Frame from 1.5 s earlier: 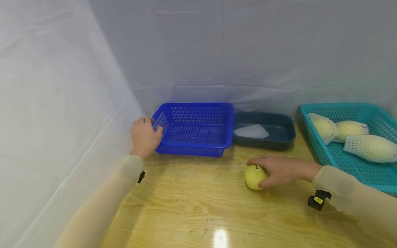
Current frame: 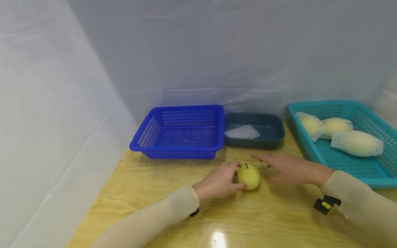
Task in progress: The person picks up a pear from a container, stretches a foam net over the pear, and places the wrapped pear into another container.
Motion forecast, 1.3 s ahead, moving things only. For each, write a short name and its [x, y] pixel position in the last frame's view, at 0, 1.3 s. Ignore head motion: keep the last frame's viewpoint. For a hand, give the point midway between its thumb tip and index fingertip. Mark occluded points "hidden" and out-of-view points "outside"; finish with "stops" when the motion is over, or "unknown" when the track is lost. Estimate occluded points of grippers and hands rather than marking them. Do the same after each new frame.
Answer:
right hand: [252, 165] [239, 124]

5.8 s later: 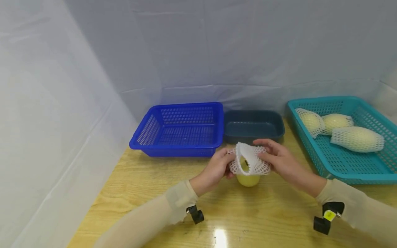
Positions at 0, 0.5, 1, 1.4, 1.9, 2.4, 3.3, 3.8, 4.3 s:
yellow pear: [249, 174] [249, 174] [249, 174] [249, 174] [248, 173] [248, 171] [249, 164] [250, 160] [248, 159]
white foam net sleeve: [249, 160] [249, 169] [250, 173] [248, 175] [248, 172] [248, 171] [249, 164] [250, 159] [248, 158]
left hand: [230, 155] [231, 163] [230, 166] [228, 167] [228, 164] [242, 173] [237, 164] [249, 161] [242, 158]
right hand: [248, 147] [251, 158] [252, 163] [252, 167] [251, 163] [246, 169] [243, 162] [245, 161] [246, 160]

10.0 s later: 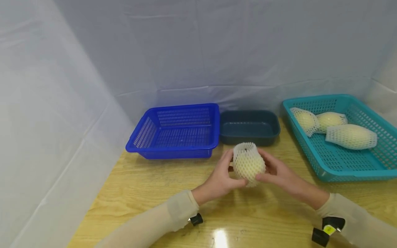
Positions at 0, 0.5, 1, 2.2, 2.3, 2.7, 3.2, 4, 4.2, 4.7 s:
yellow pear: [249, 165] [248, 163] [247, 167] [249, 161] [248, 161] [246, 161] [251, 162] [269, 156] [278, 150] [308, 131]
white foam net sleeve: [249, 164] [248, 161] [247, 167] [249, 162] [248, 161] [246, 161] [251, 163] [269, 156] [278, 150] [308, 130]
left hand: [239, 163] [243, 160] [240, 167] [242, 160] [242, 160] [236, 159] [239, 157] [250, 150] [256, 149] [295, 163]
right hand: [246, 158] [245, 159] [246, 160] [244, 159] [246, 157] [247, 155] [248, 154] [263, 145] [271, 140] [300, 123]

